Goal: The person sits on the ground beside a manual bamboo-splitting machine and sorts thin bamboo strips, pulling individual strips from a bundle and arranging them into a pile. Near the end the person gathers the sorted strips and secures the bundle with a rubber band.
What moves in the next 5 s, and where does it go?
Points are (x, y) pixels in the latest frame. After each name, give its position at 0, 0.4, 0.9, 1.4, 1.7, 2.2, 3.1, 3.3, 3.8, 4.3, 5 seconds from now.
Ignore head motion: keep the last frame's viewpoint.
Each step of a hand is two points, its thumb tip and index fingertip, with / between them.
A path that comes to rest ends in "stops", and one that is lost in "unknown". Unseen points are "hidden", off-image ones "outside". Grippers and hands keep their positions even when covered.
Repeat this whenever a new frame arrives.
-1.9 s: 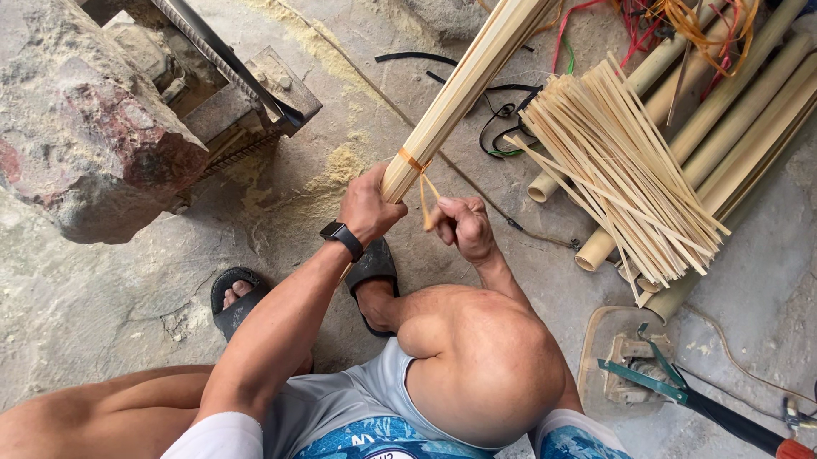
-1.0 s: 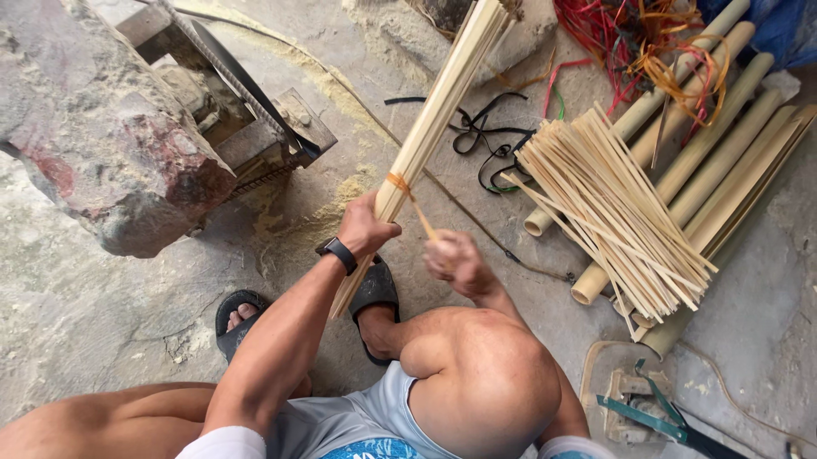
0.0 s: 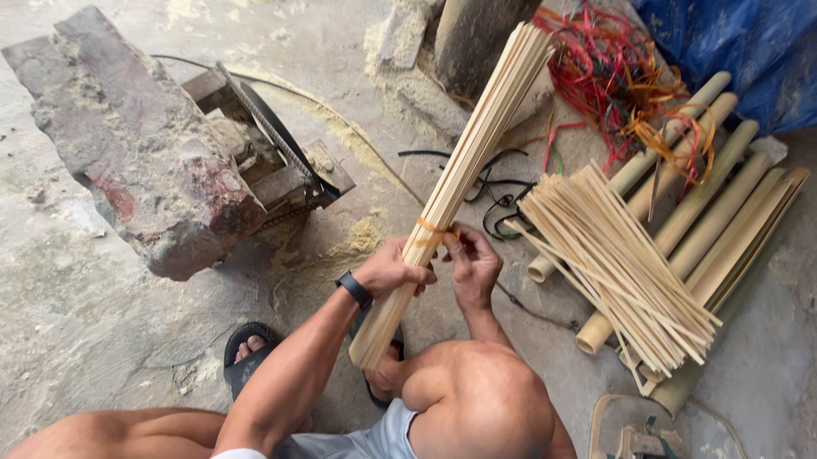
bundle of thin bamboo strips: (454, 191) (444, 199) (459, 248) (394, 270) (384, 249) (418, 190) (379, 293) (371, 289) (368, 279) stops
orange plastic tie: (431, 233) (426, 226) (445, 253) (559, 210) (532, 130) (501, 137) stops
single thin bamboo strip: hidden hidden hidden hidden hidden hidden hidden hidden (357, 223) (375, 235) (436, 256)
left hand: (432, 279)/(436, 257) (427, 266)/(423, 246) (403, 267)/(406, 256) (338, 290)/(350, 274) (340, 289)/(342, 269) (390, 269)/(386, 247) (352, 247)/(359, 236) (346, 239)/(349, 233) (339, 227)/(341, 220) (337, 224)/(335, 220) (337, 220)/(332, 215)
right hand: (446, 235)/(448, 225) (428, 257)/(431, 261) (516, 213)/(511, 227) (598, 170)/(602, 167) (571, 157)/(576, 163) (473, 220)/(482, 210) (380, 287)/(385, 267) (366, 259)/(368, 255) (351, 217)/(354, 219) (362, 225)/(365, 221) (341, 204)/(344, 203)

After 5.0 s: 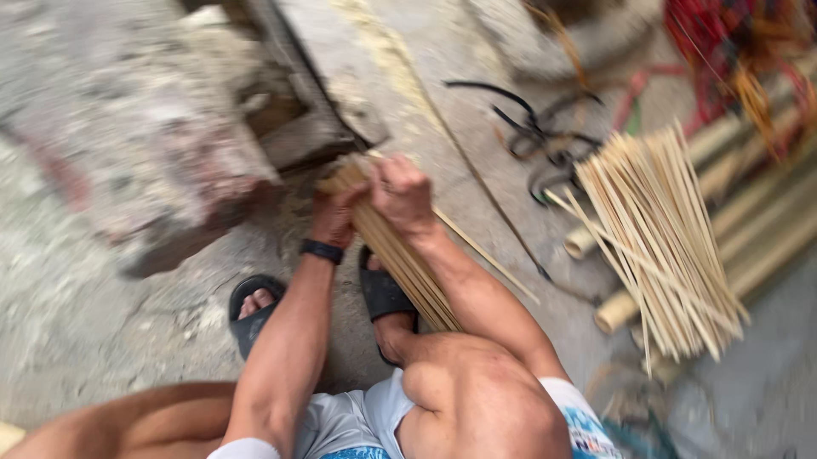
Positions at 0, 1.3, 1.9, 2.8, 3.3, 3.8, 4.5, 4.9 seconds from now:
single thin bamboo strip: (406, 191) (449, 202) (449, 202) (449, 202) (449, 202) hidden hidden hidden
single thin bamboo strip: hidden (497, 267) (481, 242) hidden hidden hidden hidden hidden
single thin bamboo strip: hidden hidden hidden (377, 176) (403, 204) hidden hidden hidden
right hand: (374, 166)/(378, 165) (428, 213)/(434, 205) (378, 172)/(385, 186) (367, 160)/(368, 163) (399, 200)/(396, 197) (382, 175)/(382, 175) (392, 184)/(394, 195) (394, 193)/(397, 192)

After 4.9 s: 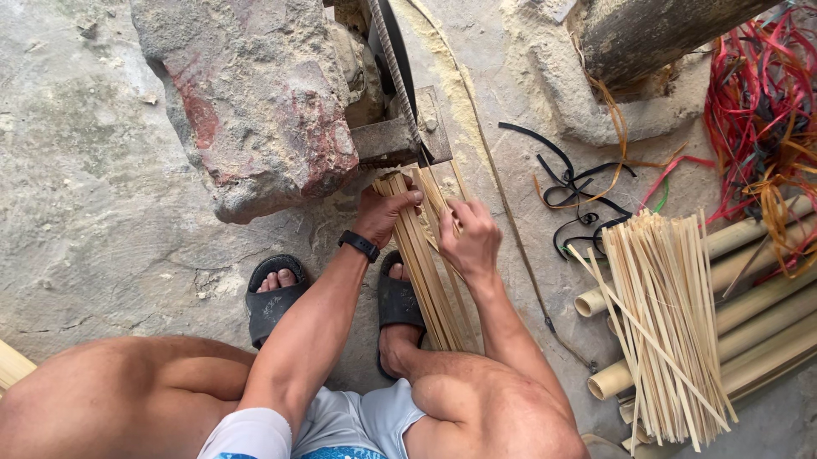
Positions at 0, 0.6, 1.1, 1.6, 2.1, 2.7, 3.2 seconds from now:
single thin bamboo strip: hidden hidden hidden (432, 190) (443, 224) hidden hidden
right hand: (444, 208)/(445, 209) (442, 212)/(442, 212) (441, 198)/(445, 200) (428, 179)/(427, 181) (440, 221)/(441, 217) (447, 222)/(452, 212) (436, 200)/(436, 195)

